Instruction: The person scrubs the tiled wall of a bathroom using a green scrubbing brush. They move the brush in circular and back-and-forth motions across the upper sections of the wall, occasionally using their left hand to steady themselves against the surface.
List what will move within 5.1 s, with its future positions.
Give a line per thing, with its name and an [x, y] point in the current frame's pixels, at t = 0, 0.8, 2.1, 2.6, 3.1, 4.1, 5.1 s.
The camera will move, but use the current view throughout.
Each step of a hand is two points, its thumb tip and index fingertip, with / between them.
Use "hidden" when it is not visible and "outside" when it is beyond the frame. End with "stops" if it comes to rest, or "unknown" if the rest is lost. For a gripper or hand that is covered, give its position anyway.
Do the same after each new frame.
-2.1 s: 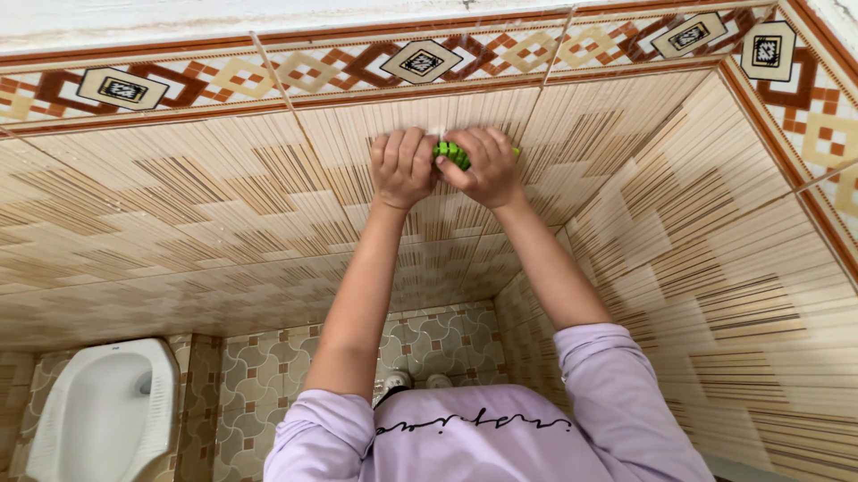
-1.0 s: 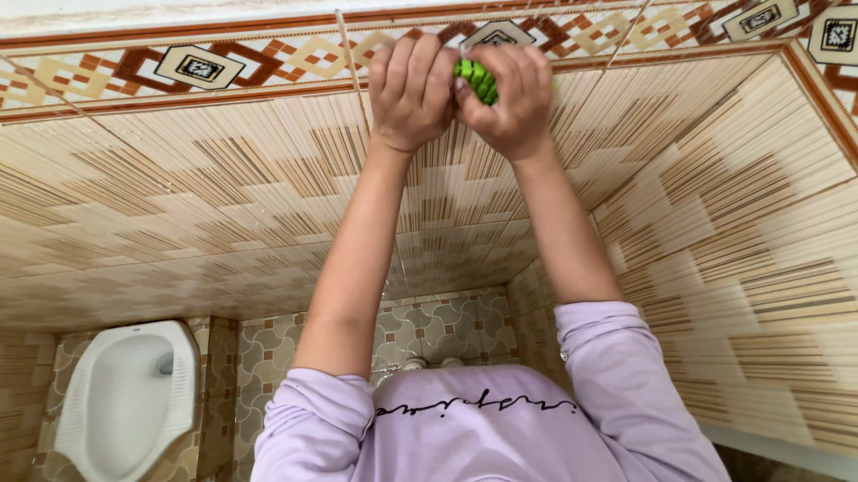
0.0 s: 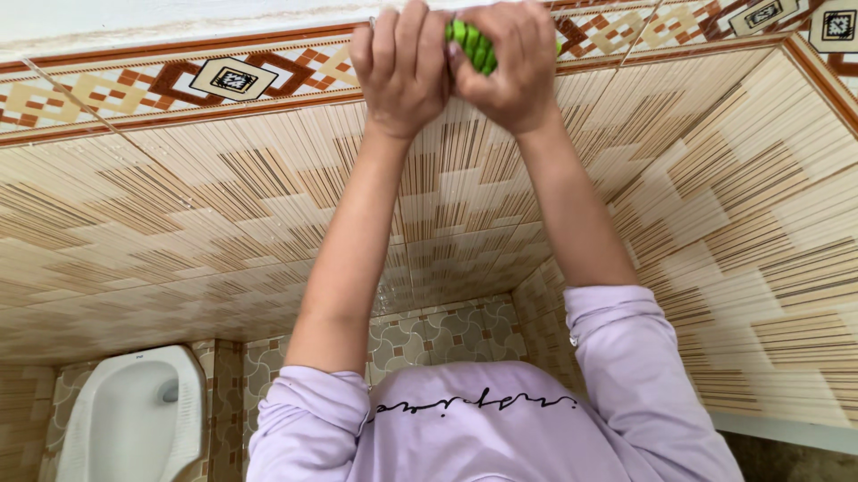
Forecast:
green scrubbing brush: [473, 46] [449, 125] [436, 167] [491, 151] [508, 122] [522, 109] [488, 121]
left hand: [439, 45]/[434, 6] [428, 118]/[421, 99] [421, 162]/[419, 145] [404, 188]/[311, 144] [395, 193]/[326, 146] stops
right hand: [456, 50]/[464, 60] [425, 129]/[439, 136] [410, 176]/[425, 173] [468, 164]/[514, 145] [483, 124]/[529, 118] [497, 114]/[533, 100] [456, 130]/[488, 119]

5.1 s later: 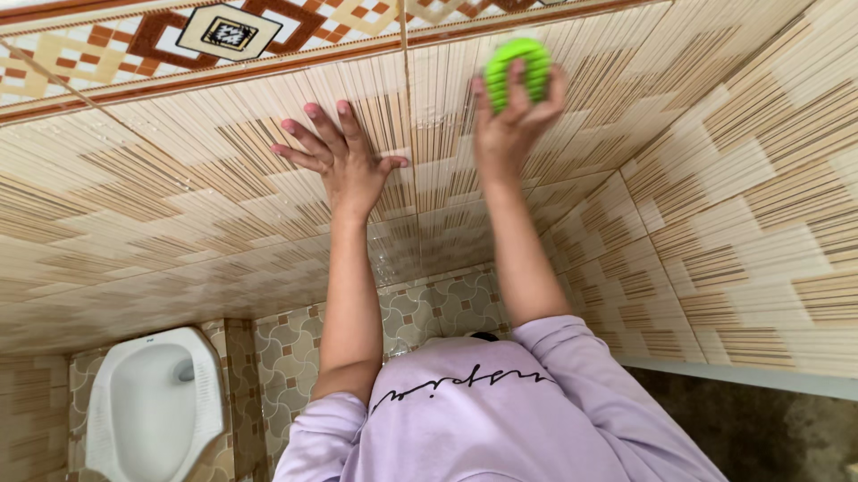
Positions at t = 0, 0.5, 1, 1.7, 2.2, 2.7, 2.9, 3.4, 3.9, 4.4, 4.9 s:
green scrubbing brush: [516, 72] [567, 74] [419, 115] [537, 106] [411, 140] [540, 111] [541, 112] [438, 137] [450, 136] [542, 119] [413, 161]
left hand: [409, 160]/[335, 108] [410, 158]/[339, 110] [405, 155]/[339, 109] [404, 159]/[347, 108] [385, 145]/[346, 109] [405, 163]/[350, 111] [406, 162]/[350, 111] [402, 162]/[348, 112] [404, 163]/[349, 114] [406, 162]/[349, 113] [379, 148]/[350, 111]
right hand: [477, 84]/[520, 70] [536, 76]/[585, 64] [386, 130]/[413, 120] [507, 109]/[551, 100] [386, 151]/[408, 145] [511, 111]/[554, 105] [509, 113]/[556, 108] [403, 145]/[439, 133] [419, 142]/[449, 139] [518, 122]/[559, 117] [389, 171]/[411, 167]

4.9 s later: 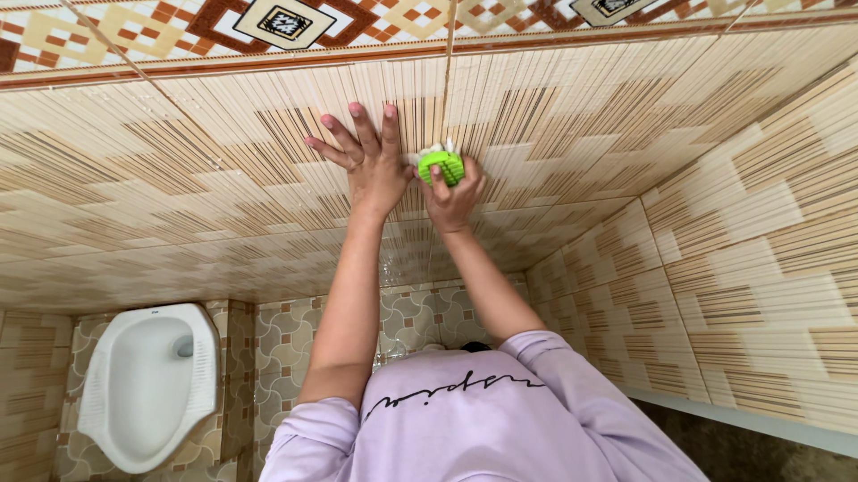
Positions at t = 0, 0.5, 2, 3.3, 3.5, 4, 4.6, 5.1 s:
green scrubbing brush: [440, 166] [562, 160] [565, 164] [535, 179] [549, 177] [451, 189] [495, 190] [554, 179]
left hand: [408, 150]/[387, 110] [431, 167]/[386, 112] [421, 161]/[388, 115] [421, 164]/[392, 115] [422, 164]/[392, 114] [419, 160]/[392, 115] [421, 168]/[390, 115] [425, 166]/[390, 121]
right hand: [414, 173]/[438, 171] [536, 155]/[575, 159] [545, 161]/[579, 159] [508, 176]/[540, 176] [528, 173]/[563, 177] [430, 190]/[451, 188] [471, 189]/[494, 187] [539, 175]/[568, 181]

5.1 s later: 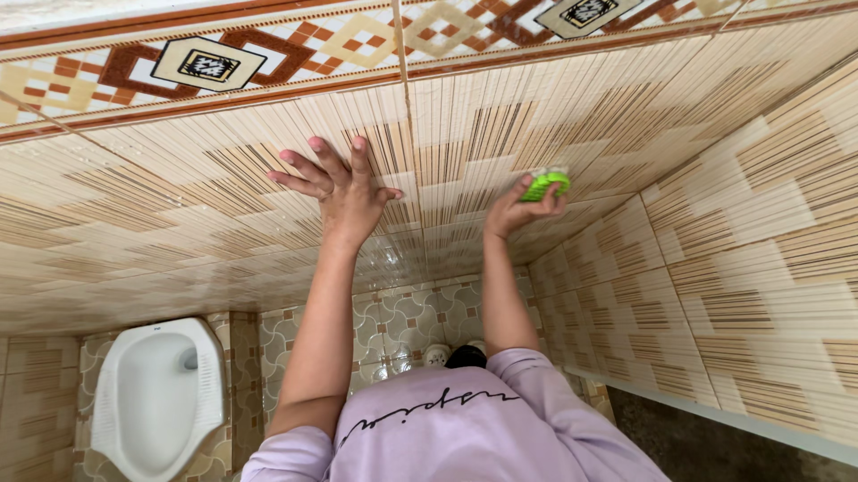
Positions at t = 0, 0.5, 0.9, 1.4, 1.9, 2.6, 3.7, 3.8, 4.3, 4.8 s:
green scrubbing brush: [544, 185] [428, 210] [475, 207] [540, 196] [426, 222] [512, 208] [424, 234] [438, 228] [556, 210] [490, 210]
left hand: [403, 182]/[354, 146] [399, 184]/[355, 146] [403, 188]/[358, 143] [400, 187]/[356, 147] [398, 191]/[355, 148] stops
right hand: [528, 181]/[559, 185] [413, 207]/[423, 213] [456, 204]/[470, 209] [522, 191]/[547, 195] [416, 227]/[417, 231] [489, 206]/[509, 204] [416, 236]/[417, 240] [426, 232]/[429, 235] [542, 204]/[565, 203] [467, 205]/[498, 201]

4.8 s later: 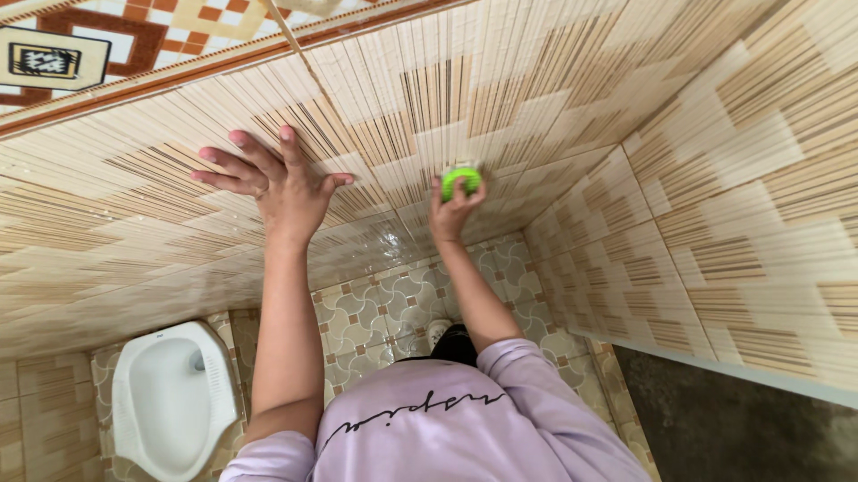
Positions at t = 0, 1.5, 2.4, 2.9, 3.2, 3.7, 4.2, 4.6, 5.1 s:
green scrubbing brush: [460, 182] [619, 139] [607, 120] [632, 106] [573, 120] [621, 86] [666, 89] [602, 154] [547, 164]
left hand: [347, 182]/[283, 137] [416, 172]/[408, 183] [411, 154]/[408, 175] [413, 153]/[412, 175] [419, 151]/[415, 174] [420, 152]/[413, 169] [466, 176]/[460, 177] [461, 180]/[451, 186] [463, 186]/[436, 183]
right hand: [436, 180]/[466, 173] [624, 133]/[644, 138] [574, 121]/[614, 112] [606, 110]/[653, 100] [533, 125]/[581, 114] [579, 86]/[629, 76] [639, 89]/[687, 87] [598, 146]/[621, 147] [520, 168]/[558, 160]

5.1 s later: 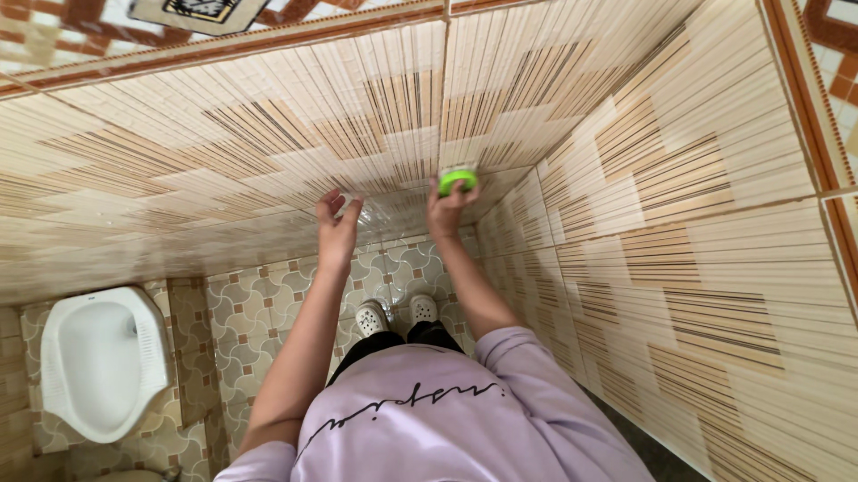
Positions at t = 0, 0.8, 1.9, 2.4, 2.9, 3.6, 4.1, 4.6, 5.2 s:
green scrubbing brush: [457, 181] [514, 173] [467, 182] [506, 161] [468, 160] [527, 121] [463, 169] [459, 159] [414, 118]
left hand: [357, 199]/[336, 191] [335, 219]/[320, 209] [327, 211]/[318, 202] [334, 207]/[327, 199] [335, 202]/[332, 193] [345, 199]/[343, 192] [344, 202]/[341, 194] [334, 211]/[333, 204] [305, 217]/[304, 209]
right hand: [434, 180]/[464, 179] [522, 169]/[545, 174] [483, 168]/[504, 172] [489, 151]/[526, 156] [447, 160]/[464, 165] [492, 120]/[527, 118] [445, 168]/[456, 174] [444, 160]/[448, 165] [372, 117]/[407, 109]

